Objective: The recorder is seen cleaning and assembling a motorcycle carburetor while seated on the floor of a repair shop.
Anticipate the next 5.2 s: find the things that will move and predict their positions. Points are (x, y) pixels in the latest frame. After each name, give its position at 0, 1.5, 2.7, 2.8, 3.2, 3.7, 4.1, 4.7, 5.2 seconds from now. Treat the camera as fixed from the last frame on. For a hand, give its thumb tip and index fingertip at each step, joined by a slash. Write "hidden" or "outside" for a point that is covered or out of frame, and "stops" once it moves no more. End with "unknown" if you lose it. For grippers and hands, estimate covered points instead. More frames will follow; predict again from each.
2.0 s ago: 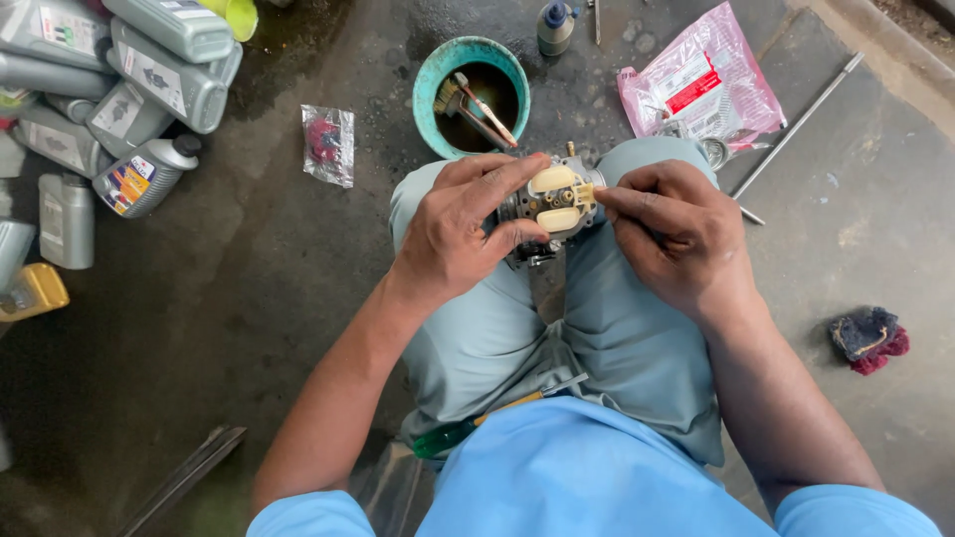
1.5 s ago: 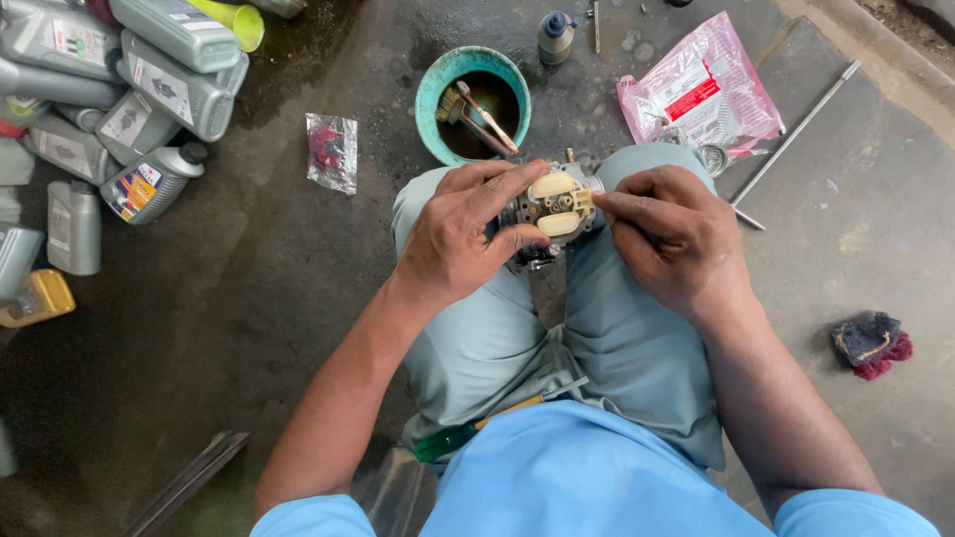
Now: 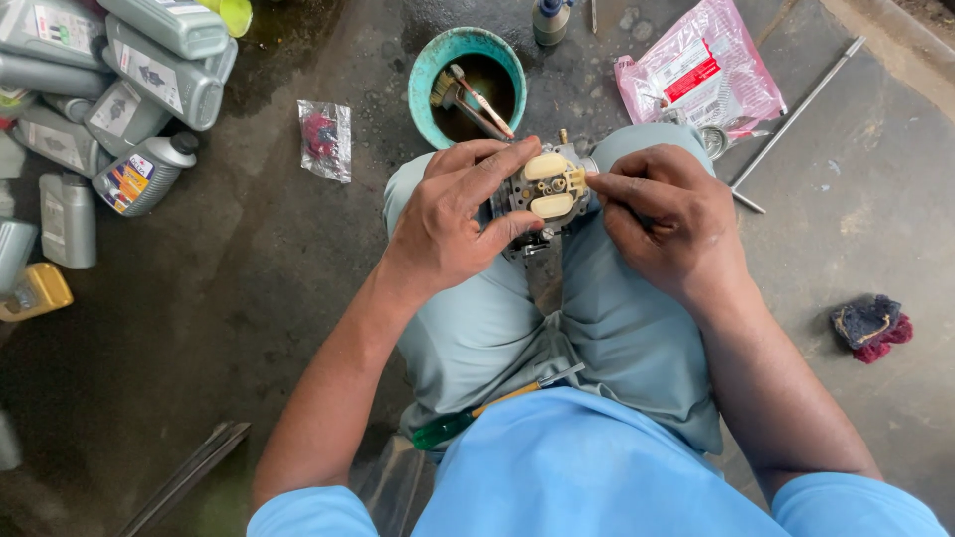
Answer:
thin metal float pin: hidden hidden hidden (610, 208) (590, 208) (581, 211) hidden hidden hidden
left hand: (539, 227)/(534, 144) (538, 221)/(550, 172) (534, 221)/(545, 169) (536, 221)/(547, 169) (536, 221)/(547, 169) (534, 220)/(545, 169) (535, 221)/(547, 169) (535, 223)/(545, 173) (521, 224)/(530, 141)
right hand: (610, 208)/(591, 178) (745, 174)/(743, 144) (616, 218)/(618, 200) (615, 226)/(620, 197) (599, 223)/(619, 216) (585, 232)/(597, 215) (588, 224)/(597, 191) (590, 213)/(594, 194) (612, 196)/(621, 160)

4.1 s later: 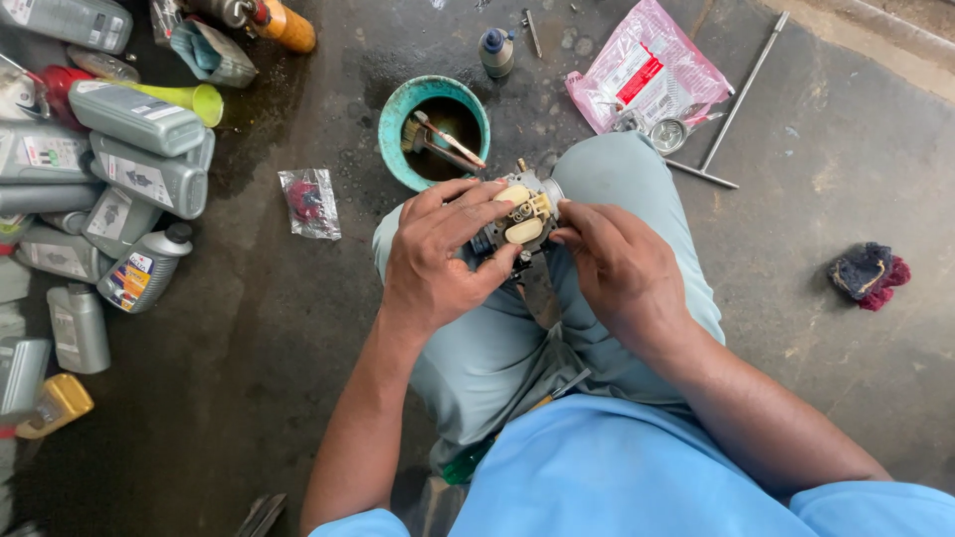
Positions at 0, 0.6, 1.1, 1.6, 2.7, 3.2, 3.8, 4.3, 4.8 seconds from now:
carburetor body with cream floats: (518, 216) (517, 217) (515, 218) (516, 217) (517, 236) (510, 230) stops
metal float bowl cover: (630, 122) (630, 122) (630, 122) (630, 122) (630, 122) (630, 122) (630, 122) (636, 129) (685, 125)
left hand: (512, 246)/(512, 198) (512, 248)/(511, 202) (499, 252)/(490, 177) (501, 255)/(492, 205) (536, 308)/(444, 169) (449, 232)/(442, 219) (443, 227)/(428, 213) (452, 219)/(438, 205) (451, 214)/(439, 198)
right hand: (560, 239)/(562, 209) (560, 229)/(560, 212) (577, 211)/(578, 177) (581, 209)/(576, 187) (605, 217)/(595, 194) (721, 141)/(709, 140) (640, 203)/(646, 190) (611, 153)/(637, 131) (658, 134)/(674, 124)

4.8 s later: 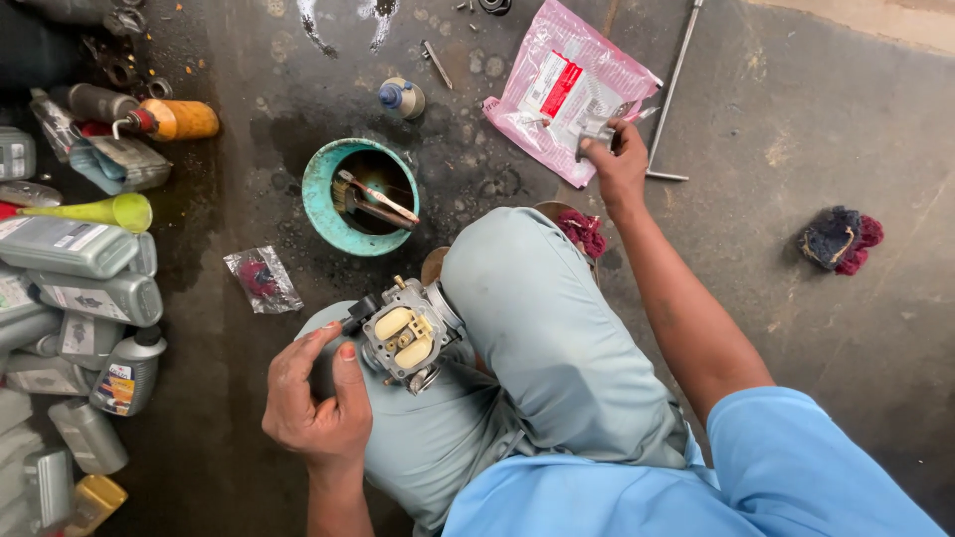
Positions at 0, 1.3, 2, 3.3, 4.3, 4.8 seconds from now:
metal float bowl cover: (600, 142) (712, 266) (547, 400) (442, 348) (488, 445) (466, 450)
maroon yarn rag: (580, 231) (580, 231) hidden (660, 398) (526, 427) outside
left hand: (343, 339)/(322, 333) (326, 348)/(309, 339) (585, 421)/(508, 312) (352, 304)/(423, 266) (440, 400)/(469, 338) (415, 422)/(450, 351)
right hand: (583, 144)/(600, 126) (745, 256)/(717, 201) (588, 373)/(560, 293) (615, 319)/(637, 300) (493, 399)/(492, 373) (515, 449)/(450, 394)

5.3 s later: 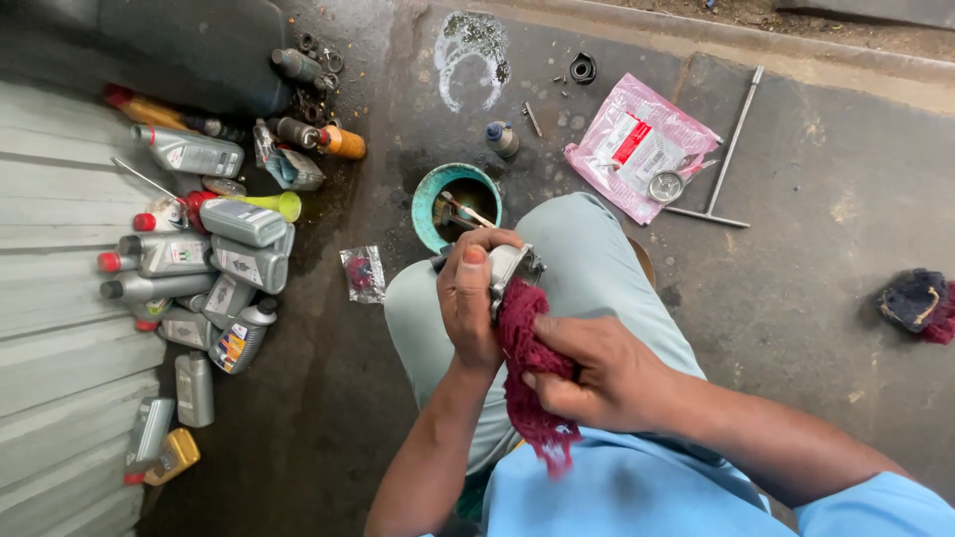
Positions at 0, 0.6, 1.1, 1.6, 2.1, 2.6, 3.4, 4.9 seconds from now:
metal float bowl cover: (510, 273) (480, 273) (591, 409) (533, 292) (532, 302) (544, 318) (565, 346) (483, 297)
maroon yarn rag: (534, 365) (712, 381) (936, 356) (711, 319) (720, 333) (746, 312) (716, 317) (629, 427)
left hand: (477, 249)/(519, 248) (420, 231)/(465, 228) (550, 360)/(615, 378) (479, 246)/(531, 245) (476, 256)/(538, 258) (599, 464)/(672, 483) (509, 407)/(506, 244) (440, 268)/(512, 260)
right hand: (539, 380)/(537, 357) (722, 394)/(697, 352) outside (715, 335)/(694, 303) (676, 342)/(721, 338) (719, 313)/(752, 306) (723, 324)/(729, 310) (663, 471)/(625, 438)

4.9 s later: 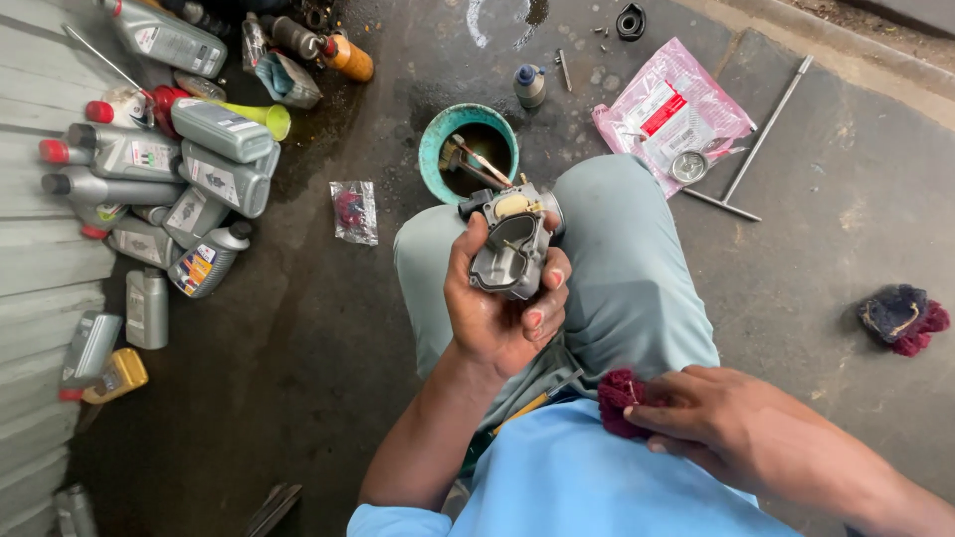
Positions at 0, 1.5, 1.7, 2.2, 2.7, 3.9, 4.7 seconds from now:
metal float bowl cover: (510, 255) (590, 320) (610, 326) (730, 324) (667, 305) (553, 238) (658, 218)
maroon yarn rag: (627, 403) (664, 412) stops
left hand: (465, 217)/(549, 219) (546, 329)/(595, 269) (552, 321)/(598, 261) (637, 372)/(640, 297) (587, 351)/(555, 295) (533, 271)/(524, 223) (481, 259)/(466, 230)
right hand: (659, 449)/(625, 414) (598, 366)/(594, 296) (618, 371)/(621, 286) (815, 345)/(694, 288) (746, 312)/(652, 260) (598, 266)/(572, 174) (715, 218)/(654, 191)

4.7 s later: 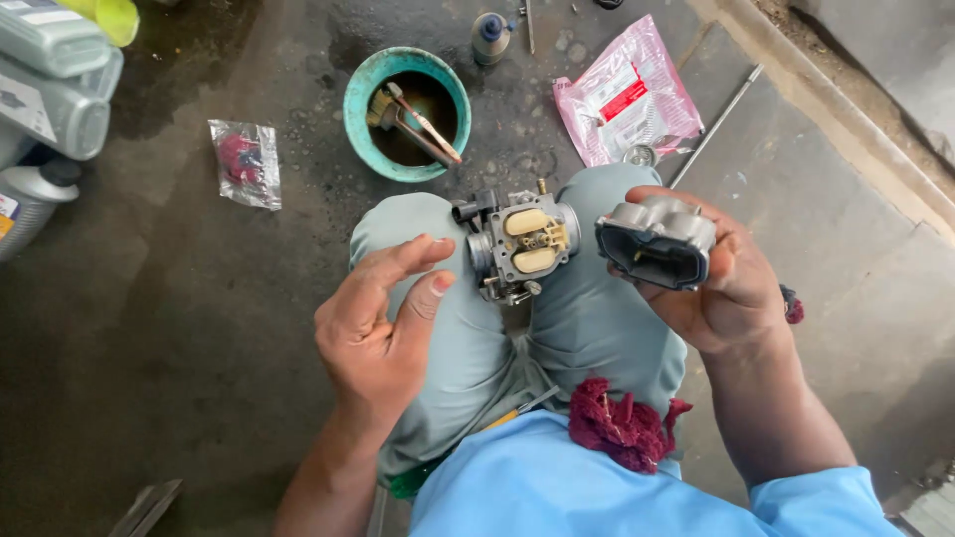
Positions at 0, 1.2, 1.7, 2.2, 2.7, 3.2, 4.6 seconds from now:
carburetor body with cream floats: (527, 243) (491, 245) (493, 245) (500, 248) (543, 224) (549, 219) (533, 225)
metal float bowl cover: (655, 245) (525, 243) (525, 241) (530, 243) (545, 235) (548, 240) (539, 240)
left hand: (445, 275)/(427, 236) (485, 258)/(475, 209) (484, 256)/(476, 204) (487, 259)/(489, 205) (541, 305)/(503, 210) (572, 317)/(521, 211) (538, 293)/(518, 212)
right hand: (732, 269)/(646, 204) (557, 282)/(531, 206) (558, 286)/(540, 188) (566, 280)/(567, 158) (633, 219)/(650, 169) (643, 229)/(658, 195) (576, 268)/(595, 168)

